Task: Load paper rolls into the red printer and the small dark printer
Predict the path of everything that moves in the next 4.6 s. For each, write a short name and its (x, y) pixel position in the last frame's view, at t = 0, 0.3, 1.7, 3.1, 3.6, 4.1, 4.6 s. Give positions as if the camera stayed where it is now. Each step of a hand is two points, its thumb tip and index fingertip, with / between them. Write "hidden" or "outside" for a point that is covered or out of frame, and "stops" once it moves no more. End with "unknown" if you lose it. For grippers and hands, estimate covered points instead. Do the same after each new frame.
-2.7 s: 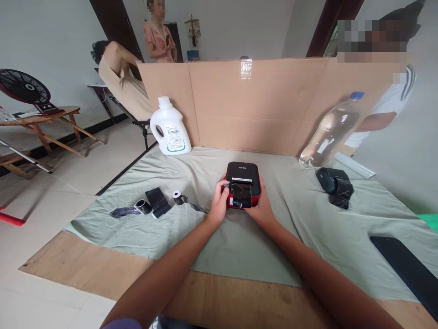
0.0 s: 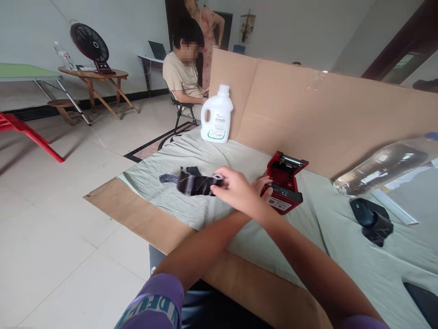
wide glossy black paper roll: (207, 185) (186, 196) (190, 195) stops
wide matte black paper roll: (194, 172) (194, 172) (240, 170) (281, 191) (285, 192) (282, 194) (282, 198)
left hand: (270, 188)/(273, 181) (270, 188)/(274, 181) (268, 190)/(271, 190) (277, 197)/(284, 195) (285, 205)/(294, 202) (283, 208)/(296, 207) (274, 188)/(280, 176)
right hand: (214, 185)/(212, 180) (186, 197)/(186, 192) (255, 166)/(255, 168) (283, 181)/(282, 183) (309, 164)/(305, 161) (302, 185)/(302, 179) (297, 189)/(296, 178)

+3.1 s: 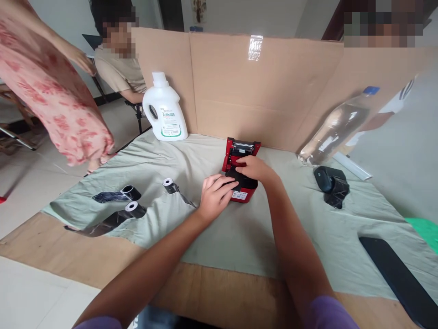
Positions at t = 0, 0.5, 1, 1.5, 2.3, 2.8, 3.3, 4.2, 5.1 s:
red printer with black lid: (241, 170) (240, 169) (239, 175) (239, 176) (238, 176) (239, 177) (199, 147) (172, 147) (167, 146)
wide matte black paper roll: (241, 178) (240, 180) (238, 183) (239, 187) (239, 187) (239, 187) (191, 154) hidden (159, 148)
left hand: (230, 188)/(238, 184) (235, 195)/(245, 189) (234, 199)/(247, 195) (222, 179)/(228, 165) (221, 179)/(227, 168) (225, 173)/(232, 169) (177, 137)/(181, 142) (164, 132)/(165, 125) (252, 259)/(263, 236)
right hand: (239, 168)/(238, 171) (259, 145)/(257, 141) (256, 168)/(257, 161) (253, 173)/(253, 162) (254, 171)/(252, 162) (247, 190)/(249, 174) (197, 162)/(203, 139) (195, 168)/(198, 158) (319, 179)/(348, 175)

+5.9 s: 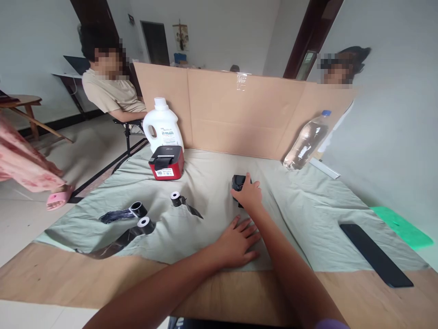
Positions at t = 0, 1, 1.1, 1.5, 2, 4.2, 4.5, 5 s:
narrow black paper roll: (177, 199) (177, 199) (177, 199) (177, 199) (177, 199) (177, 199) (176, 197) (218, 176)
narrow crinkled black paper roll: (318, 192) (318, 192) (318, 192) (318, 192) (318, 192) (178, 182) stops
left hand: (262, 255)/(263, 235) (234, 194)/(231, 182) (234, 188)/(232, 178) (230, 190)/(233, 181) (237, 190)/(232, 182) (239, 189)/(236, 183) stops
right hand: (233, 189)/(249, 174) (254, 182)/(251, 177) (253, 183)/(251, 177) (254, 183)/(252, 177) (255, 185)/(250, 180) (179, 181)/(175, 181) (169, 197)/(171, 192) (220, 171)/(222, 172)

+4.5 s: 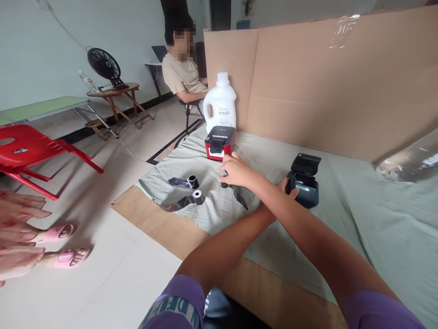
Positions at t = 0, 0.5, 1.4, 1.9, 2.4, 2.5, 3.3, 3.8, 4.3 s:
small dark printer: (303, 184) (306, 193) (306, 182) (305, 183) (303, 188) (304, 187) (304, 190) (434, 210) (434, 206)
narrow black paper roll: (224, 180) (277, 169) (303, 189) (307, 193) (309, 198) (310, 199) (316, 199) outside hidden
left hand: (298, 190)/(291, 179) (297, 190)/(292, 183) (297, 197)/(303, 191) (295, 200)/(300, 200) (294, 203)/(302, 204) (293, 196)/(302, 192) (300, 184)/(297, 188) (419, 202)/(415, 209) (421, 196)/(422, 203)
right hand: (220, 178)/(221, 174) (284, 164)/(284, 165) (306, 180)/(303, 178) (314, 170)/(313, 164) (311, 182)/(306, 173) (310, 183)/(305, 173) (316, 204)/(314, 187) (422, 219)/outside (426, 208)/(436, 203)

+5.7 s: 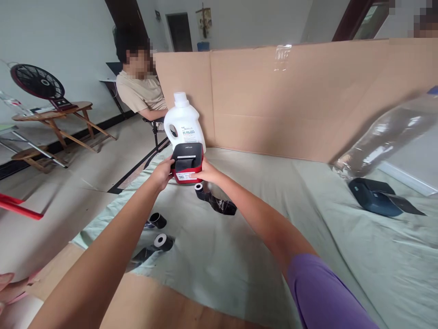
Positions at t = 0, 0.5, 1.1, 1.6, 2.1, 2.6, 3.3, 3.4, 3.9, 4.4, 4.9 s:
red printer with black lid: (188, 163) (274, 184) (283, 208) (281, 210) (283, 211) (282, 204) (285, 205) (285, 206) (286, 207) (290, 218) (287, 199)
wide matte black paper roll: (183, 164) (281, 169) (294, 198) (294, 198) (294, 198) (294, 198) (294, 198) (289, 215) (284, 207) (232, 200) (187, 194)
left hand: (175, 161)/(179, 154) (258, 187)/(255, 166) (272, 217)/(267, 196) (269, 221)/(270, 218) (273, 223)/(273, 211) (271, 223)/(268, 200) (271, 224)/(268, 201) (271, 224)/(269, 201) (274, 224)/(270, 202) (276, 223)/(273, 211) (277, 224)/(267, 200)
right hand: (188, 175)/(195, 149) (279, 207)/(290, 169) (288, 236)/(304, 201) (286, 236)/(310, 203) (294, 233)/(312, 198) (307, 205)/(296, 197) (294, 192)/(283, 194) (285, 196)/(275, 196) (280, 199)/(282, 203) unknown

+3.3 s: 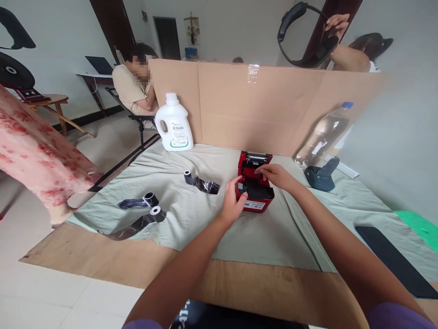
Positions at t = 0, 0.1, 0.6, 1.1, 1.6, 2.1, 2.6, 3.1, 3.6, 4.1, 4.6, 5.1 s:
red printer with black lid: (255, 183) (255, 183) (253, 183) (256, 192) (252, 179) (250, 182) (252, 182) (258, 187) (257, 180) stops
wide glossy black paper roll: (157, 214) (157, 214) (157, 214) (157, 214) (157, 214) (157, 214) (159, 213) (234, 180) (260, 192) stops
wide matte black paper roll: (256, 188) (256, 187) (254, 182) (216, 179) (178, 175) (168, 186) (172, 185) stops
left hand: (244, 193)/(241, 177) (243, 193)/(242, 177) (245, 193)/(242, 177) (246, 192)/(245, 184) (247, 193)/(241, 176) (245, 192)/(242, 177) (245, 193)/(243, 178) (245, 193)/(242, 180) (252, 203)/(259, 193) (245, 200)/(255, 192) (245, 199)/(257, 192) (247, 199)/(259, 194)
right hand: (260, 170)/(253, 173) (255, 175)/(248, 176) (251, 177)/(253, 181) unknown

